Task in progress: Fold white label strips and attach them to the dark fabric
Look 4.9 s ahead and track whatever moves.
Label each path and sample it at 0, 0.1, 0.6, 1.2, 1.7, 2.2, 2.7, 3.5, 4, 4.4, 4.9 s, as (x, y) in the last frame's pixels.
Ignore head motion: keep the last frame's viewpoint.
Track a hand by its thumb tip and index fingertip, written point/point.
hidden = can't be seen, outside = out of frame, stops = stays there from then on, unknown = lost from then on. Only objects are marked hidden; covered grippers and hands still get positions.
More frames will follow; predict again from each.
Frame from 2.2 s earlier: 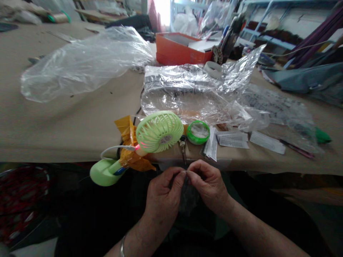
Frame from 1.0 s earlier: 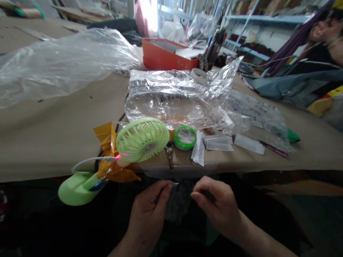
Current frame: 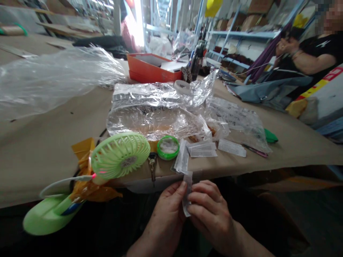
white label strip: (187, 193) (186, 195) (184, 210) (190, 212) hidden hidden hidden hidden hidden hidden hidden
white label strip: hidden (203, 152) (201, 163) (188, 211) (186, 211) (187, 213) hidden hidden hidden hidden hidden
white label strip: hidden hidden hidden (233, 147) (233, 147) (234, 163) (186, 222) (176, 220) (177, 229) (177, 237) (172, 230)
left hand: (191, 183)/(194, 186) (193, 185)/(194, 187) (192, 193)/(191, 197) (195, 194)/(196, 193) (194, 197)/(191, 197) (195, 203)/(191, 200) (192, 200)/(194, 202) (181, 200)/(185, 204) (186, 208)/(191, 218) (187, 218)/(191, 235) (181, 212)/(185, 223)
right hand: (192, 211)/(188, 211) (193, 212)/(189, 205) (203, 172)/(200, 163) (192, 213)/(187, 219) (218, 172)/(222, 153) (236, 168)/(230, 166) (193, 220)/(189, 225) (188, 219)/(186, 203) (181, 204)/(184, 207) (188, 229)/(175, 216) (181, 216)/(173, 197)

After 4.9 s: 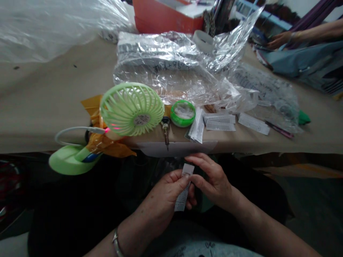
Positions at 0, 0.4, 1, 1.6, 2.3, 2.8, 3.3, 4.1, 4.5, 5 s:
white label strip: (184, 188) (176, 189) (166, 163) (167, 155) (167, 164) hidden hidden hidden hidden hidden
white label strip: hidden hidden hidden hidden hidden (199, 131) (202, 156) (193, 175) (196, 176) (197, 174)
white label strip: hidden hidden hidden hidden hidden hidden (224, 120) (221, 130) stops
left hand: (193, 174)/(195, 185) (185, 172)/(188, 182) (167, 167)/(173, 167) (164, 158)/(169, 161) (165, 164)/(170, 167) (179, 172)/(184, 170) (203, 150)/(207, 151) (202, 161)/(199, 166) (205, 163)/(203, 167) (209, 168)/(202, 168)
right hand: (192, 178)/(185, 162) (186, 169)/(184, 164) (172, 161)/(173, 166) (172, 154)/(172, 159) (179, 166)/(176, 160) (206, 144)/(198, 138) (207, 169)/(203, 172) (221, 141)/(218, 138) (220, 137)/(216, 137) (214, 140)/(215, 136)

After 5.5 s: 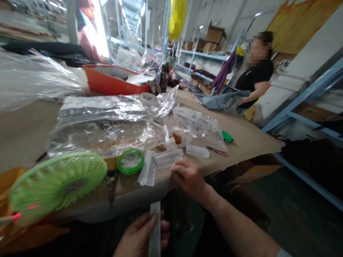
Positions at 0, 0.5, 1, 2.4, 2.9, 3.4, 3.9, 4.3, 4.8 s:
white label strip: (175, 163) (151, 232) (143, 232) hidden (156, 241) outside hidden hidden hidden
white label strip: hidden (194, 154) (194, 154) (196, 152) (187, 186) outside outside outside outside
left hand: (163, 215)/(161, 215) (159, 215)/(159, 215) (155, 217)/(157, 217) unknown
right hand: (174, 173)/(170, 174) (156, 246)/(150, 250) (151, 252)/(145, 256) (196, 170)/(195, 160) (192, 190)/(188, 192) outside outside outside/(126, 245) (140, 255)/(132, 233)

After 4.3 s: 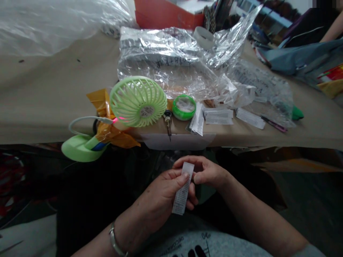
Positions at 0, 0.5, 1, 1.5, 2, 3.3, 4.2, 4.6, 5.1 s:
white label strip: (183, 188) (184, 189) (186, 198) (187, 200) (174, 169) (168, 155) (169, 146) (168, 142) (170, 152)
left hand: (191, 172)/(196, 189) (191, 174)/(195, 186) (195, 184)/(199, 192) (195, 185)/(199, 193) (175, 157)/(179, 156) (175, 156)/(180, 167) (165, 149)/(171, 150) (165, 146)/(170, 148) (169, 155)/(172, 156)
right hand: (194, 181)/(177, 167) (189, 177)/(181, 162) (192, 186)/(184, 174) (194, 186)/(186, 174) (179, 199)/(184, 158) (172, 153)/(174, 156) (173, 146)/(174, 150) (173, 143)/(174, 148) (190, 153)/(187, 153)

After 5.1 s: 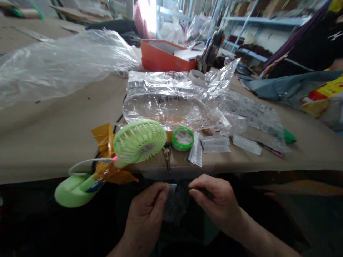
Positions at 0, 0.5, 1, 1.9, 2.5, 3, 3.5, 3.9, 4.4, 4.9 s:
white label strip: hidden (200, 156) (200, 184) (210, 207) hidden hidden hidden hidden hidden hidden
white label strip: hidden hidden (220, 143) (209, 203) (207, 202) (205, 208) (202, 217) hidden hidden hidden
white label strip: hidden hidden hidden (250, 142) (250, 142) (250, 159) (199, 204) (198, 211) (197, 213) (199, 222)
left hand: (170, 190)/(174, 191) (187, 194)/(190, 196) (206, 177)/(206, 179) (212, 187)/(215, 188) (210, 191)/(210, 192) (208, 194)/(206, 196) (207, 195)/(209, 193) (202, 194)/(203, 192) (201, 194)/(203, 196) (207, 201)/(211, 219)
right hand: (192, 189)/(189, 188) (208, 166)/(201, 163) (215, 195)/(207, 186) (209, 205)/(206, 208) (236, 160)/(241, 144) (254, 164)/(248, 161) (202, 207)/(198, 216) (203, 216)/(198, 225) (208, 226)/(203, 214) (203, 210)/(191, 199)

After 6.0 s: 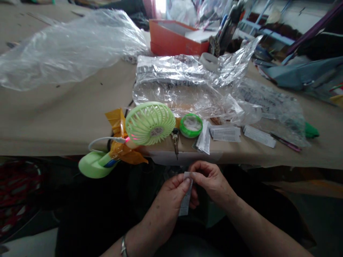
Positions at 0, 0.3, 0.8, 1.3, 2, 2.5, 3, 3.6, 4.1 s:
white label strip: (186, 193) (179, 172) (177, 164) (176, 160) hidden hidden hidden hidden hidden
white label strip: hidden hidden hidden hidden (204, 139) (213, 158) (203, 181) (210, 187) (212, 189)
white label strip: hidden hidden hidden hidden hidden (230, 131) (230, 131) (224, 176) (221, 179)
left hand: (193, 178)/(197, 189) (184, 176)/(189, 177) (175, 167)/(180, 169) (173, 164)/(179, 168) (180, 176)/(183, 171) (206, 166)/(210, 169) (212, 170)/(211, 171) (217, 170)/(220, 172) (221, 174)/(220, 176)
right hand: (189, 174)/(191, 178) (184, 171)/(185, 175) (182, 165)/(180, 169) (181, 162)/(179, 165) (210, 157)/(207, 147) (218, 173)/(213, 172) (220, 153)/(222, 137) (221, 183)/(216, 185) (222, 187)/(217, 181)

